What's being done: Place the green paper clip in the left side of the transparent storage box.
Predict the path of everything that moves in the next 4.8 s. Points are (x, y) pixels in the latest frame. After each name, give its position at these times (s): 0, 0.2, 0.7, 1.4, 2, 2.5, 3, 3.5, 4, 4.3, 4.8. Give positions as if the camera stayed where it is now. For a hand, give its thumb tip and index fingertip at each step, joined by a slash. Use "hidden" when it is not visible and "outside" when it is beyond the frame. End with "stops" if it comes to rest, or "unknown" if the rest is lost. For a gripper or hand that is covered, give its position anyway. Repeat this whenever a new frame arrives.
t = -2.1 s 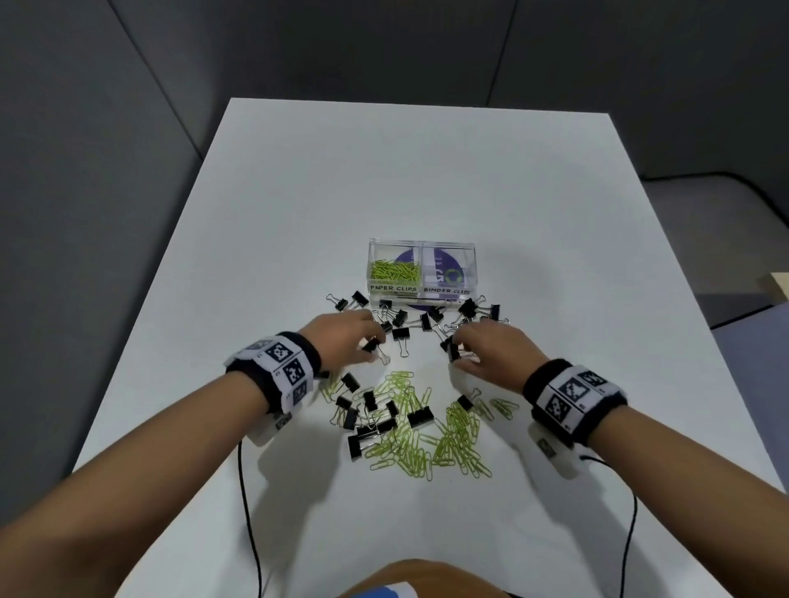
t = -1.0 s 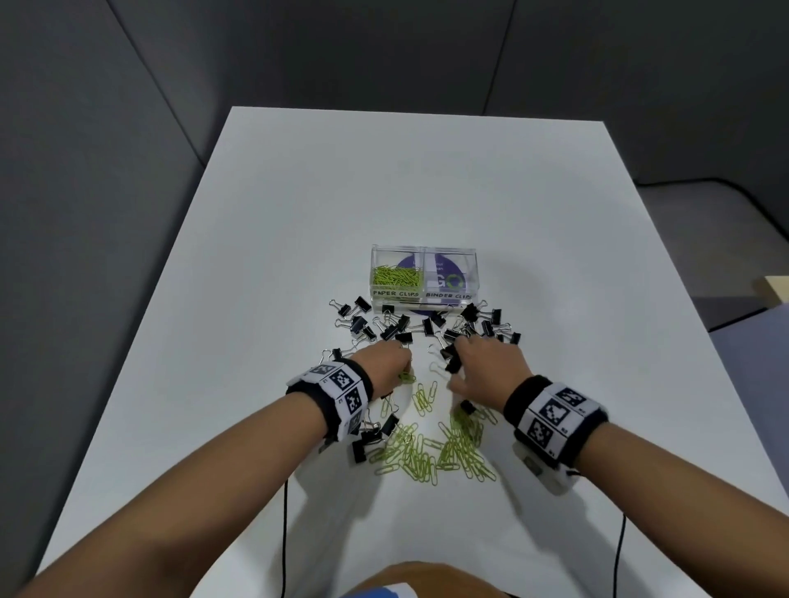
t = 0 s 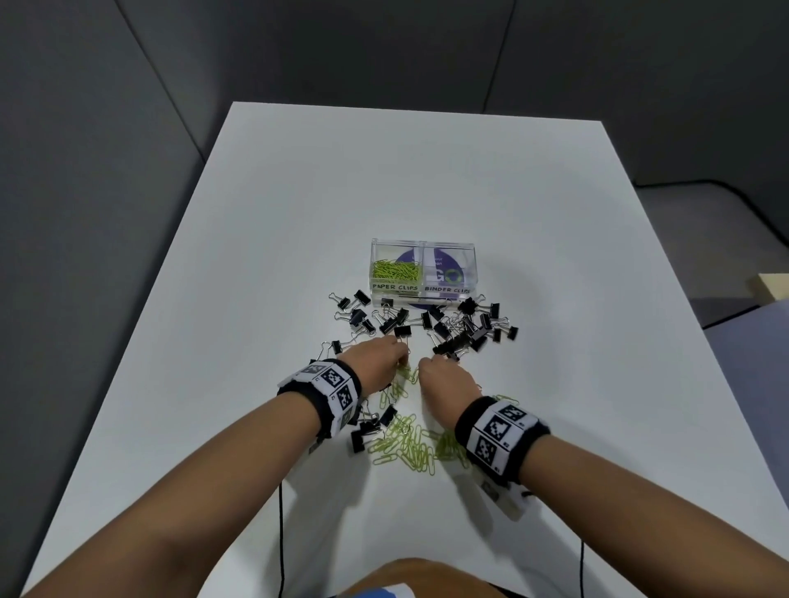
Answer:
left hand: (390, 361)/(403, 357) (402, 380)/(408, 360) (402, 374)/(404, 366) (392, 355)/(385, 362) (369, 355)/(379, 354) (354, 361)/(338, 375) (365, 392)/(360, 369) (336, 340)/(329, 322) (364, 371)/(354, 370) (363, 364)/(355, 373) (358, 254)/(352, 258)
right hand: (436, 384)/(424, 372) (442, 387)/(425, 373) (440, 377)/(430, 374) (436, 368)/(444, 373) (440, 382)/(445, 390) (422, 360)/(418, 360) (374, 389)/(389, 376) (427, 355)/(434, 350) (399, 383)/(405, 379) (406, 377)/(410, 376) (404, 251)/(406, 252)

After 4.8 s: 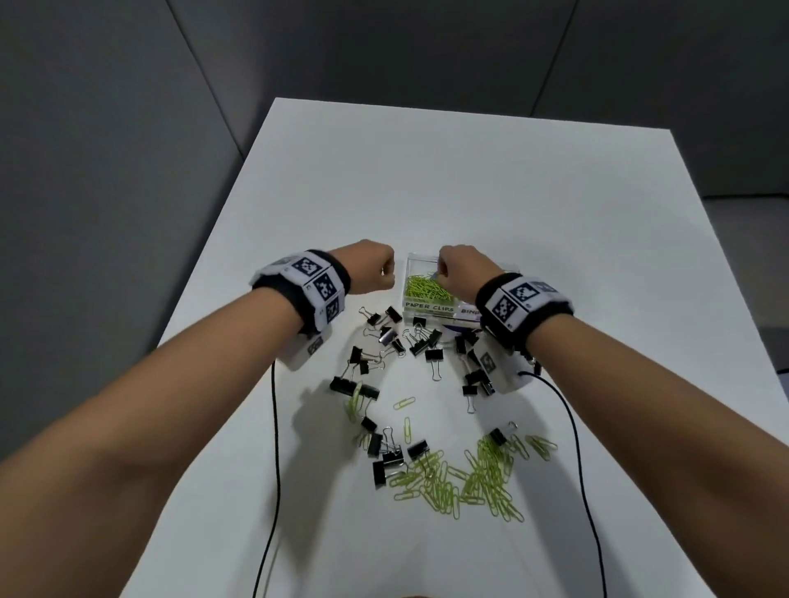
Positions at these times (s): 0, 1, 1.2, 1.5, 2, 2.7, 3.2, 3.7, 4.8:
black binder clip: (343, 386) (344, 392) (351, 400) (403, 391) (400, 369) (407, 365) stops
black binder clip: (369, 392) (369, 392) (377, 394) (428, 399) (433, 401) (445, 384) stops
left hand: (392, 272)/(386, 275) (356, 405)/(365, 366) (358, 411)/(370, 380) (410, 401)/(414, 385) (408, 397)/(402, 389) (418, 393)/(426, 384) (444, 440)/(424, 398) (434, 417)/(443, 411) (461, 404)/(448, 422)
right hand: (442, 271)/(444, 271) (546, 454)/(554, 441) (527, 452)/(540, 448) (530, 435)/(526, 439) (536, 425)/(533, 436) (517, 433)/(533, 451) (464, 472)/(495, 423) (497, 435)/(506, 440) (515, 435)/(547, 466)

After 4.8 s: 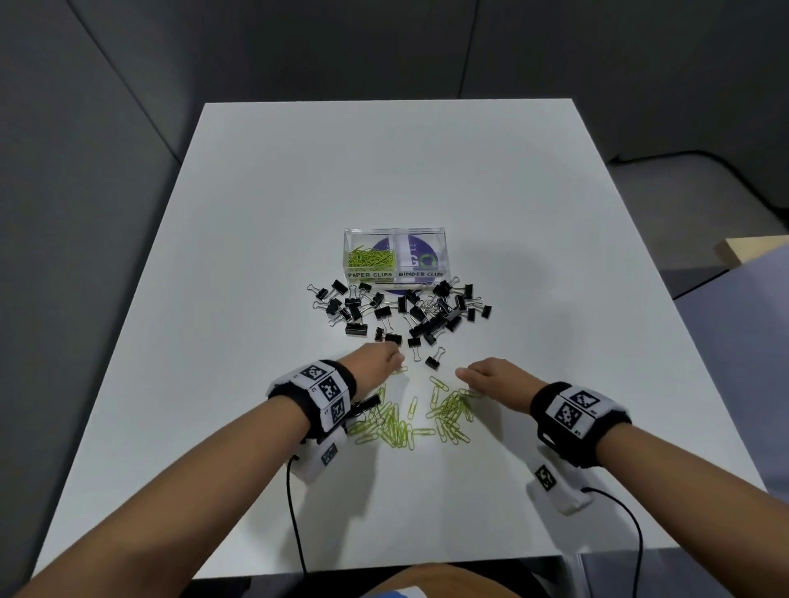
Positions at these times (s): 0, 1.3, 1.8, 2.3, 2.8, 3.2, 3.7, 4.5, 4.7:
left hand: (405, 352)/(396, 370) (407, 372)/(399, 367) (354, 258)/(351, 263) (363, 234)/(363, 240) (361, 332)/(367, 327) (343, 408)/(352, 380) (337, 370)/(344, 352) (303, 353)/(300, 328) (320, 345)/(317, 329)
right hand: (454, 370)/(481, 389) (438, 384)/(447, 378) (377, 235)/(384, 238) (389, 233)/(388, 238) (397, 379)/(394, 375) (364, 400)/(365, 384) (361, 373)/(375, 373) (468, 311)/(479, 308) (467, 319)/(470, 302)

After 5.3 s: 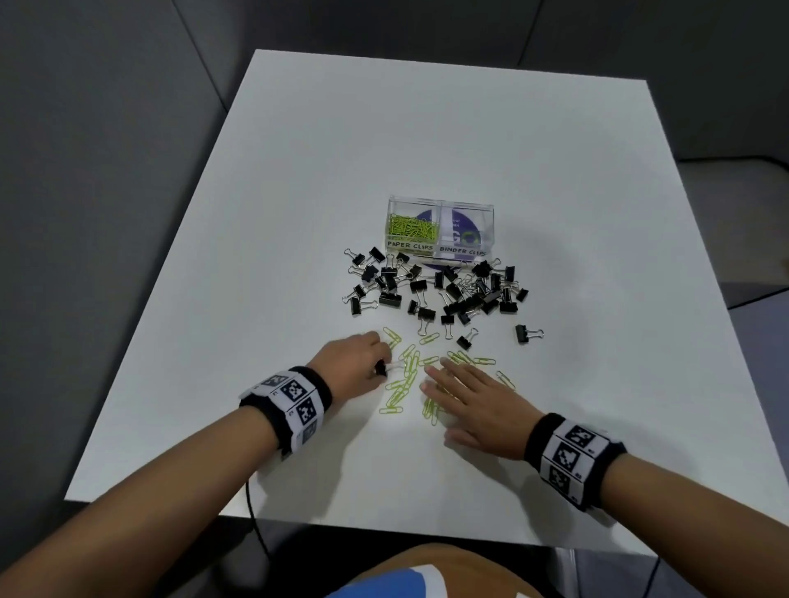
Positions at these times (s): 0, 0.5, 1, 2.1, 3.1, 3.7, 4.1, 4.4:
black binder clip: (381, 367) (361, 319) stops
bunch of green paper clips: (403, 376) (403, 376) (411, 384) (411, 379) (422, 370) (399, 329) (384, 207) (406, 200)
bunch of green paper clips: (441, 392) (443, 388) (438, 387) (443, 385) (434, 372) (452, 335) (425, 205) (415, 224)
left hand: (388, 370)/(390, 354) (358, 370)/(354, 356) (408, 365)/(408, 328) (401, 378)/(405, 361) (416, 364)/(417, 359) (399, 332)/(399, 334) (384, 213)/(387, 209) (398, 200)/(404, 198)
right hand: (443, 428)/(433, 386) (452, 407)/(465, 362) (429, 362)/(431, 363) (446, 403)/(447, 357) (445, 365)/(436, 358) (452, 332)/(445, 331) (429, 205)/(424, 203) (427, 209)/(418, 200)

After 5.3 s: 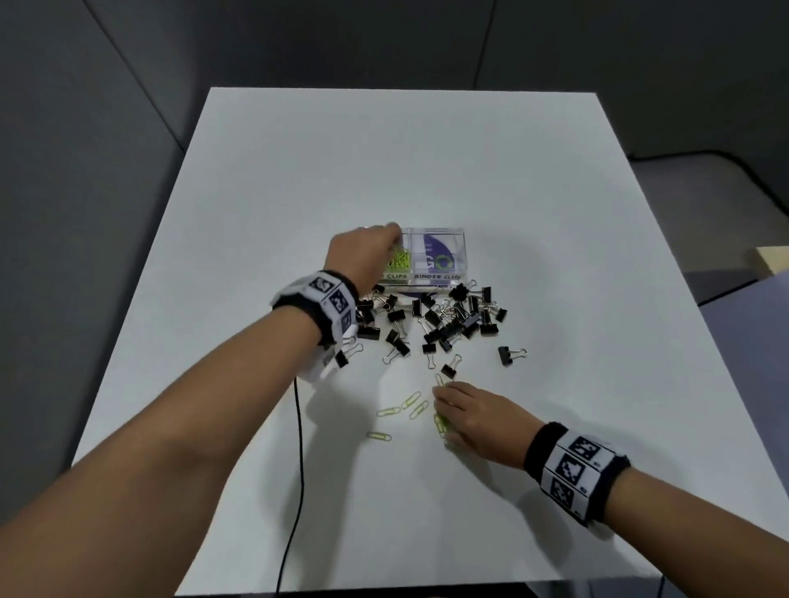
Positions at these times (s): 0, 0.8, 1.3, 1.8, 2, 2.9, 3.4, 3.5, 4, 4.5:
small bunch of green paper clips: (440, 423) (447, 407) (453, 425) (453, 425) (450, 422) (438, 412) (443, 406) (443, 406) (449, 403) (442, 407)
left hand: (398, 247)/(400, 241) (420, 407)/(408, 383) (412, 393)/(408, 388) (368, 400)/(384, 392) (387, 427)/(398, 397) (392, 408)/(399, 403) (408, 381)/(406, 394) (418, 382)/(404, 402) (456, 408)/(429, 387) (434, 398)/(433, 391)
right hand: (455, 455)/(442, 421) (432, 422)/(450, 386) (448, 382)/(442, 379) (461, 397)/(458, 394) (451, 447)/(444, 396) (453, 392)/(441, 392) (498, 374)/(485, 382) (493, 374)/(485, 384) (456, 389)/(455, 383) (470, 388)/(472, 385)

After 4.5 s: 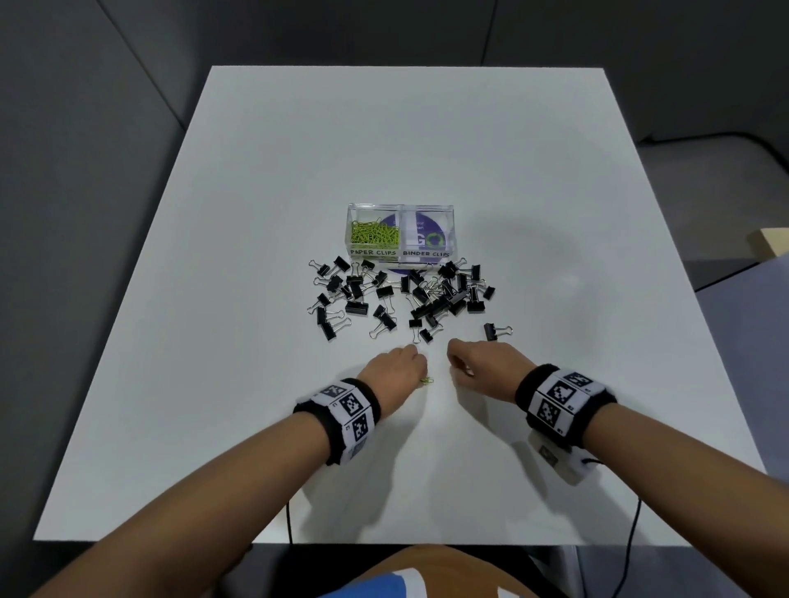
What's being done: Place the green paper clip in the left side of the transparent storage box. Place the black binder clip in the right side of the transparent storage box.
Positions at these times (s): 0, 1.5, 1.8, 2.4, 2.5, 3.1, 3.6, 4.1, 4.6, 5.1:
black binder clip: (491, 332) (491, 332) (491, 332) (490, 332) (490, 332) (489, 332) (467, 323) hidden hidden hidden
left hand: (419, 372)/(418, 366) (373, 320)/(374, 321) (372, 212)/(370, 213) (339, 241)/(343, 214) (341, 269)/(333, 237) (350, 344)/(347, 291) (357, 342)/(361, 314) (359, 327)/(367, 314) (391, 308)/(379, 291) (384, 297)/(379, 290)
right hand: (453, 363)/(456, 360) (447, 231)/(438, 226) (487, 293)/(486, 271) (444, 302)/(456, 270) (434, 311)/(445, 276) (481, 352)/(495, 322) (473, 330)/(469, 324) (492, 319)/(482, 315) (432, 332)/(434, 285) (441, 304)/(444, 292)

